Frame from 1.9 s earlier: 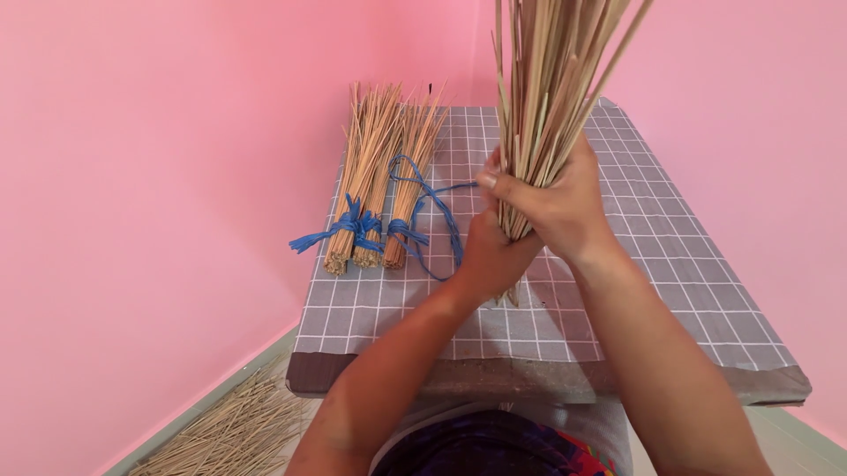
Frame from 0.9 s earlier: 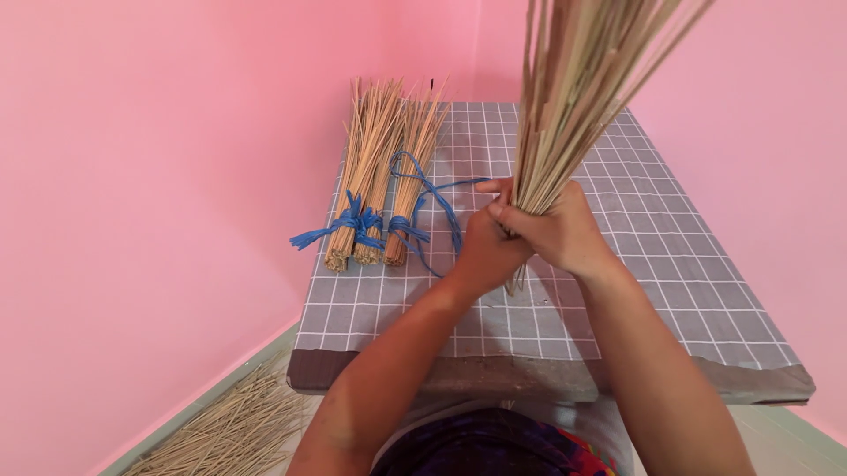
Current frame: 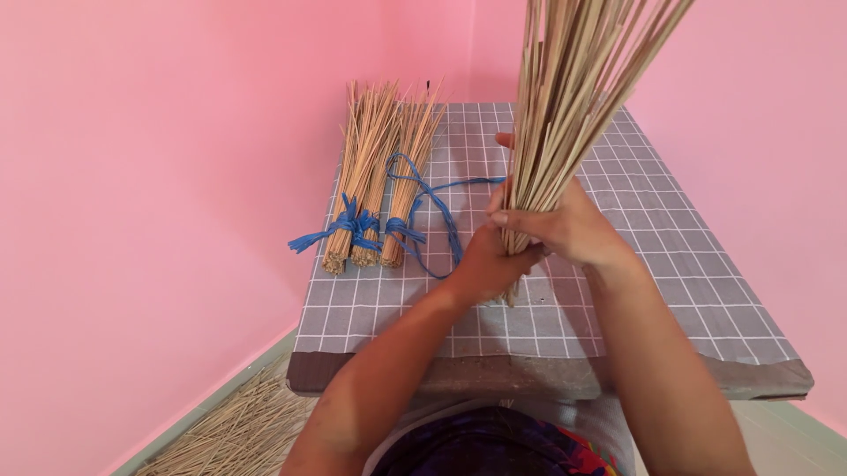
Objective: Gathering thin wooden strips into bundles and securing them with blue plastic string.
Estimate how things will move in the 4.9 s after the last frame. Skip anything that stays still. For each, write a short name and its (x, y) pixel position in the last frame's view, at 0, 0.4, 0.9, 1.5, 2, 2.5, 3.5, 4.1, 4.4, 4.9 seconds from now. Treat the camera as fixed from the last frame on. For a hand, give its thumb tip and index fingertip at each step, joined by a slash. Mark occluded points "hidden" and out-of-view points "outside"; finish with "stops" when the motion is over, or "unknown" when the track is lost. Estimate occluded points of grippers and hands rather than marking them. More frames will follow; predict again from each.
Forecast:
bundle of thin wooden strips: (556, 132) (560, 139) (560, 143) (566, 131) (567, 127) (551, 127) (471, 121) (448, 118) (459, 122) (490, 124)
blue plastic string: (435, 198) (435, 198) (435, 198) (435, 198) (435, 198) (435, 198) (435, 198) (434, 193) (516, 203) (526, 206)
left hand: (543, 250)/(532, 183) (546, 246)/(550, 256) (555, 279)/(548, 254) (547, 254)/(548, 233) (548, 262)/(542, 241) (538, 248)/(532, 240) (507, 229)/(510, 215) (487, 222)/(488, 210) (494, 226)/(497, 212) (507, 231)/(505, 224)
right hand: (481, 218)/(478, 194) (507, 201)/(509, 162) (514, 210)/(505, 174) (502, 221)/(496, 167) (501, 188)/(510, 172) (491, 192)/(517, 160) (527, 196)/(522, 187) (495, 255)/(492, 247) (539, 202)/(536, 203) (560, 181)/(555, 189)

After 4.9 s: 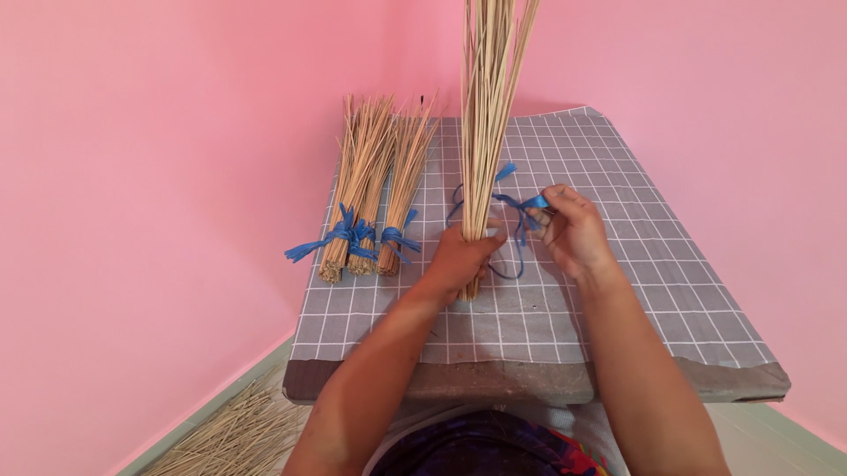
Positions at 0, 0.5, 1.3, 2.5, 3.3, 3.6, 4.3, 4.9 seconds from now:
bundle of thin wooden strips: (483, 132) (472, 132) (416, 131) (492, 132) (413, 126) (424, 127) (556, 132) (492, 133)
blue plastic string: (519, 212) (521, 284) (520, 235) (578, 220) (548, 210) (541, 211) (543, 265) (548, 247)
left hand: (501, 236)/(499, 230) (493, 234)/(492, 225) (480, 207)/(467, 222) (506, 235)/(495, 242) (463, 213)/(454, 222) (465, 208)/(455, 217) (517, 267)/(519, 252) (513, 241)/(506, 239)
right hand: (552, 187)/(547, 195) (505, 249)/(507, 221) (525, 228)/(520, 247) (508, 236)/(499, 223) (646, 180)/(643, 166) (656, 189)/(650, 183) (492, 222)/(487, 223) (544, 192)/(537, 184)

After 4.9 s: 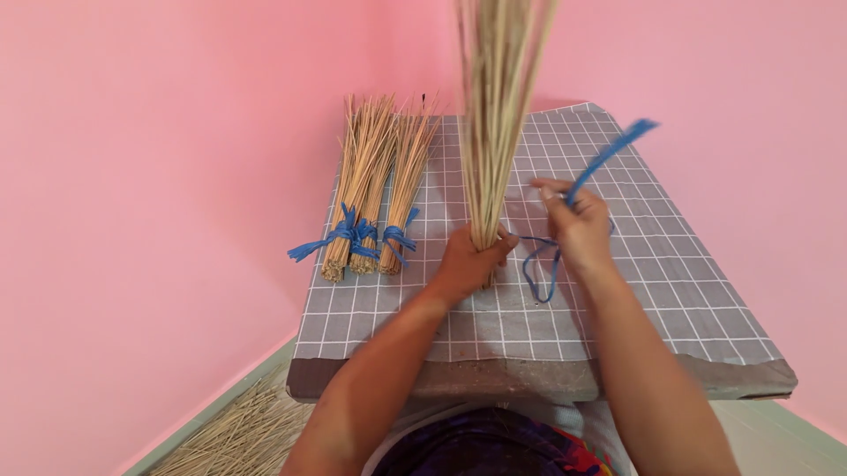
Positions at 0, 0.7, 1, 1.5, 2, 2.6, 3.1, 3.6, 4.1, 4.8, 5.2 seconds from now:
bundle of thin wooden strips: (494, 132) (512, 133) (506, 133) (514, 130) (437, 133) (428, 136) (434, 135) (433, 122) (381, 163) (355, 180) (334, 184)
blue plastic string: (549, 245) (530, 231) (535, 231) (547, 224) (532, 223) (518, 237) (528, 235) (544, 242) (544, 239) (519, 230) (531, 202)
left hand: (515, 240)/(508, 238) (516, 247)/(517, 235) (512, 243)/(511, 243) (512, 239)/(508, 240) (494, 222)/(497, 212) (489, 204)/(491, 214) (498, 214)/(502, 203) (494, 207)/(430, 173) (462, 240)/(469, 222) (472, 249)/(480, 235) (453, 204)/(454, 202)
right hand: (546, 190)/(540, 183) (509, 228)/(510, 241) (506, 234)/(505, 233) (513, 212)/(508, 204) (501, 213)/(502, 199) (466, 265)/(483, 256) (473, 285)/(474, 272) (484, 262)/(493, 275) (482, 273)/(503, 267) (497, 275)/(499, 250) (547, 209)/(532, 208)

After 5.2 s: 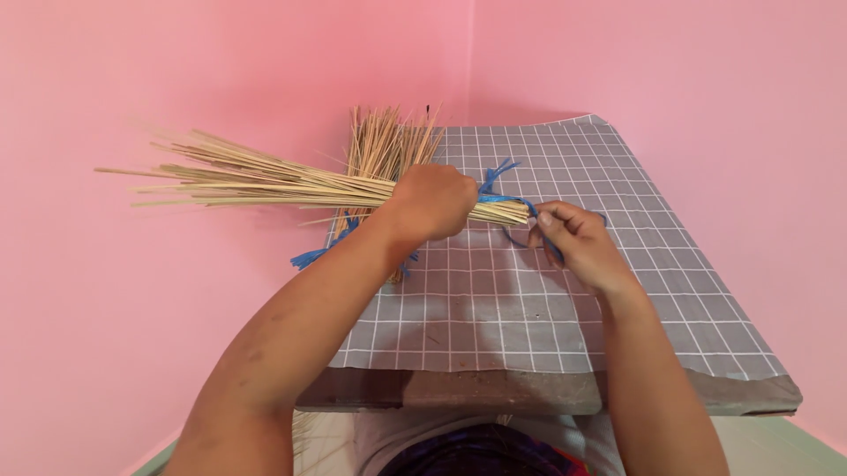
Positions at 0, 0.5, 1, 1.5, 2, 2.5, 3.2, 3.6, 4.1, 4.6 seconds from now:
bundle of thin wooden strips: (331, 189) (371, 219) (384, 224) (343, 196) (403, 220) (320, 203) (371, 213) (336, 208) (382, 225) (383, 234)
blue plastic string: (527, 208) (564, 187) (493, 211) (501, 219) (532, 266) (501, 233) (511, 227) (499, 216) (522, 248) (518, 273)
left hand: (449, 209)/(450, 207) (466, 233)/(467, 229) (486, 224)/(491, 218) (454, 197)/(456, 196) (514, 244)/(503, 250) (458, 198)/(454, 205) (480, 196)/(487, 199) (469, 191)/(456, 193) (491, 225)/(475, 231) (504, 249)/(485, 254)
right hand: (543, 214)/(528, 214) (565, 196)/(562, 181) (512, 224)/(509, 234) (542, 235)/(532, 240) (545, 222)/(542, 227) (528, 330)/(528, 331) (507, 296)/(510, 275) (545, 321)/(534, 286) (623, 264)/(614, 251) (577, 293)/(562, 273)

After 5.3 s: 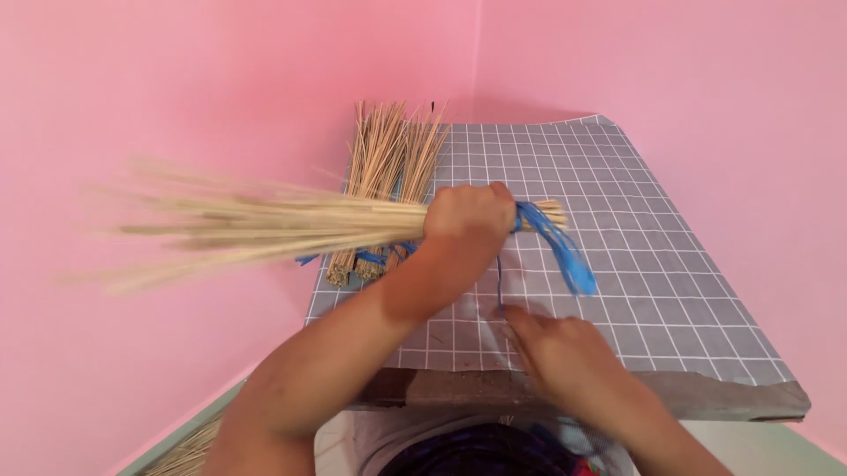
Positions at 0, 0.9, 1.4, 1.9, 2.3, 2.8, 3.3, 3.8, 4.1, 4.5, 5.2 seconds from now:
bundle of thin wooden strips: (357, 222) (380, 238) (433, 286) (369, 264) (377, 252) (383, 264) (372, 304) (454, 359) stops
blue plastic string: (523, 222) (521, 239) (566, 310) (519, 249) (549, 317) (541, 268) (559, 285) (532, 249) (513, 244) (510, 254) (506, 240)
left hand: (485, 208)/(487, 206) (494, 222)/(492, 202) (548, 327)/(550, 278) (491, 247)/(497, 208) (527, 303)/(522, 282) (508, 272)/(523, 233) (525, 299)/(529, 277) (536, 280)/(527, 272) (518, 261)/(514, 255) (502, 242)/(507, 251) (501, 241)/(506, 232)
right hand: (514, 346)/(501, 318) (536, 334)/(523, 318) (568, 279)/(560, 293) (570, 382)/(551, 332) (643, 296)/(619, 272) (542, 343)/(531, 321) (569, 319)/(574, 284) (542, 226)/(534, 233) (520, 223)/(515, 227) (516, 232)/(532, 218) (514, 238)/(514, 231)

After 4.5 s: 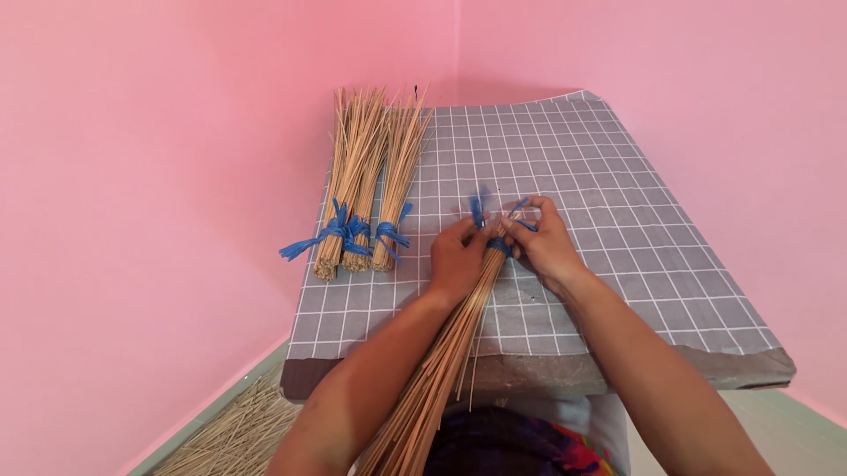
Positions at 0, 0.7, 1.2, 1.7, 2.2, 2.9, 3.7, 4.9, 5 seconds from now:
left hand: (490, 229)/(495, 238) (489, 228)/(494, 218) (498, 233)/(496, 224) (500, 231)/(498, 223) (501, 234)/(499, 233) (495, 231)/(492, 233) stops
right hand: (504, 218)/(519, 203) (503, 225)/(502, 217) (502, 231)/(501, 222) (501, 227)/(502, 230) (506, 209)/(503, 228) (508, 241)/(516, 185) (500, 230)/(500, 230) (507, 220)/(513, 238) (509, 220)/(515, 233)

